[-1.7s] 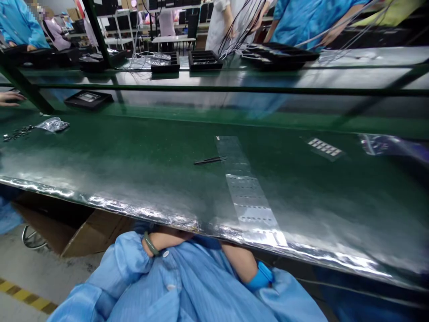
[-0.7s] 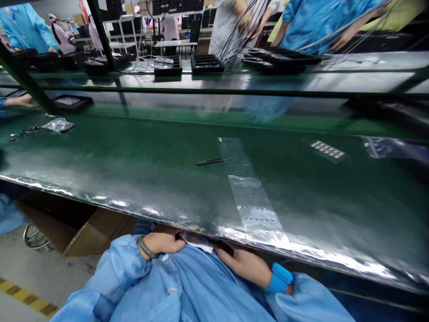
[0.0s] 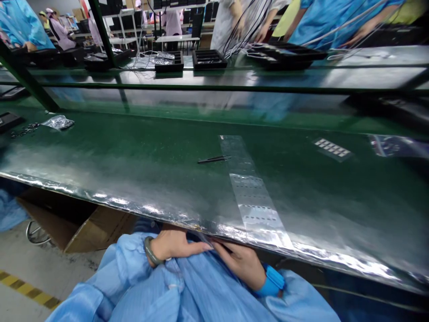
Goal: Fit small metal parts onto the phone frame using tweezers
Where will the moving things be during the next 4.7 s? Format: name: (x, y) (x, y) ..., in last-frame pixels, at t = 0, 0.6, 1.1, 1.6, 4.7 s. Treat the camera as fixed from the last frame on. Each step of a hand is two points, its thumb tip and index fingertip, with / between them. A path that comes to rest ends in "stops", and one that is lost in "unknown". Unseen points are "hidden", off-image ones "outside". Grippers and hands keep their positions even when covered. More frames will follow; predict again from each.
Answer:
white tissue: (206, 241) (212, 248) (201, 250) (196, 253) hidden
left hand: (202, 243)/(197, 231) (204, 237)/(206, 233) (195, 241)/(201, 233) (197, 240)/(204, 233) (210, 271)/(228, 232)
right hand: (215, 243)/(207, 240) (226, 263)/(219, 257) (214, 266)/(204, 256) (210, 265)/(203, 263) unknown

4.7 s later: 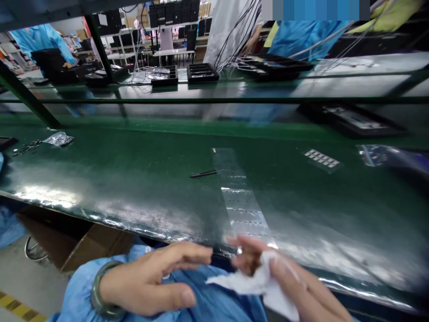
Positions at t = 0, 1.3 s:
left hand: (195, 294)/(214, 253) (197, 153)/(203, 156)

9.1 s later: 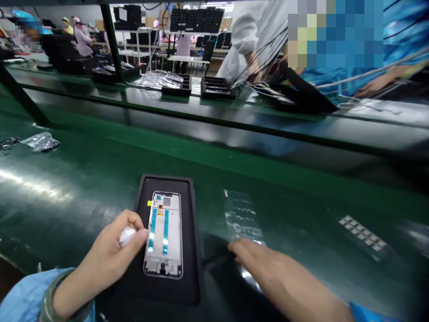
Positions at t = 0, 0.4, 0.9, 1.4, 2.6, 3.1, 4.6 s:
white tissue: (127, 236) (193, 217) hidden hidden (151, 199) (151, 206) hidden
black tweezers: hidden (290, 203) (267, 192) (260, 190) (202, 176) (187, 179) (187, 182)
tiny metal part: (226, 192) (226, 192) (226, 192) hidden (177, 188) (170, 193) (168, 193)
left hand: (143, 231)/(139, 232) (196, 216)/(203, 212) (229, 204)/(223, 196) (228, 202)/(226, 196) (162, 199)/(165, 191) (161, 210)/(164, 200) (164, 207)/(168, 199)
right hand: (244, 255)/(229, 256) (282, 187)/(256, 191) (243, 187)/(246, 190) (240, 184)/(244, 185) (186, 175)/(188, 178) (174, 181)/(176, 184) (174, 186)/(173, 186)

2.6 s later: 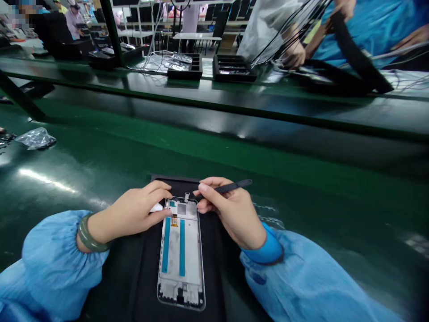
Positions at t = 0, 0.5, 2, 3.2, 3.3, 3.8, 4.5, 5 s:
black tweezers: (223, 189) (205, 193) (205, 196) (202, 190) (202, 190) (202, 191) stops
tiny metal part: (187, 196) (178, 200) stops
left hand: (169, 209)/(173, 198) (168, 222)/(172, 209) (171, 218)/(176, 206) (173, 218)/(178, 204) stops
right hand: (200, 183)/(201, 183) (184, 188)/(186, 189) (184, 193)/(182, 192) (182, 188)/(182, 187) stops

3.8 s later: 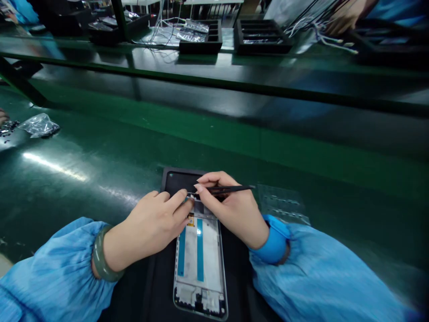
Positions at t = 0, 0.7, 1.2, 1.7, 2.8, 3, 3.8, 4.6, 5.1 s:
black tweezers: (225, 190) (225, 192) (225, 193) (224, 194) (221, 191) (222, 187) (221, 186) (220, 186) (299, 170)
left hand: (188, 217)/(193, 201) (186, 216)/(193, 200) (188, 216)/(194, 199) (187, 216)/(193, 199) (189, 217)/(193, 200) (189, 216)/(192, 203) (189, 216)/(194, 198) (188, 215)/(193, 200) (259, 275)/(219, 243)
right hand: (200, 185)/(199, 183) (202, 186)/(200, 182) (199, 187)/(198, 182) (200, 188)/(197, 182) (197, 186)/(196, 187) (196, 184)/(196, 182) (197, 184)/(197, 180) (199, 183)/(197, 180) (252, 158)/(247, 161)

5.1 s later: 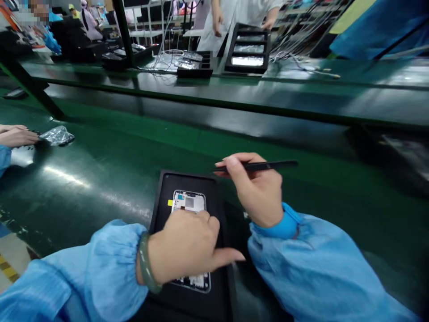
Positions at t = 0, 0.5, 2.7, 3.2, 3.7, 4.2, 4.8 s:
white tissue: hidden hidden (1, 233) (25, 219) (48, 205) (252, 221) hidden
black tweezers: (257, 166) hidden hidden hidden (315, 240) (308, 229) (305, 244)
black tray with phone frame: (190, 240) (172, 159) (162, 109) stops
black tray with phone frame: (397, 157) (425, 157) (184, 253) stops
small sheet of metal parts: hidden hidden hidden hidden (317, 216) (276, 214) (283, 226)
left hand: (237, 254)/(207, 232) (185, 177)/(182, 176) (23, 206)/(24, 199) unknown
right hand: (226, 159)/(224, 162) (401, 176)/(403, 182) unknown

